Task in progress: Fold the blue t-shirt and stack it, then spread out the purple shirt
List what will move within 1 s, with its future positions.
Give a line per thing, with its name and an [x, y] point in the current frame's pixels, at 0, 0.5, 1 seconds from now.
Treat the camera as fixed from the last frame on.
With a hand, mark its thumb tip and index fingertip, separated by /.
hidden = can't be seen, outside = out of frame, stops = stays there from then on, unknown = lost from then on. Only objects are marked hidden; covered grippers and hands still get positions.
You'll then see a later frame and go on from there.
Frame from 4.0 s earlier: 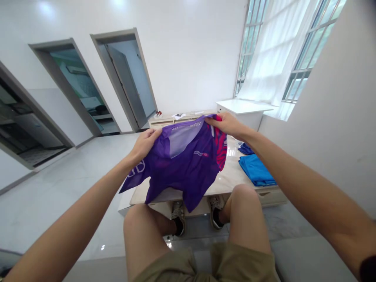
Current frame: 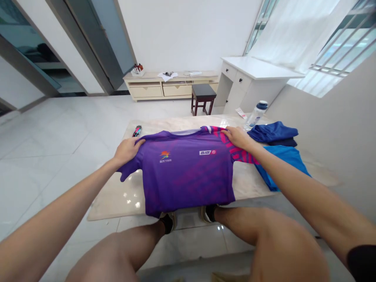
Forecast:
left hand: [144, 141]/[143, 144] [152, 131]/[150, 129] [168, 167]/[165, 157]
right hand: [221, 131]/[225, 133] [210, 127]/[207, 122] [200, 161]/[199, 153]

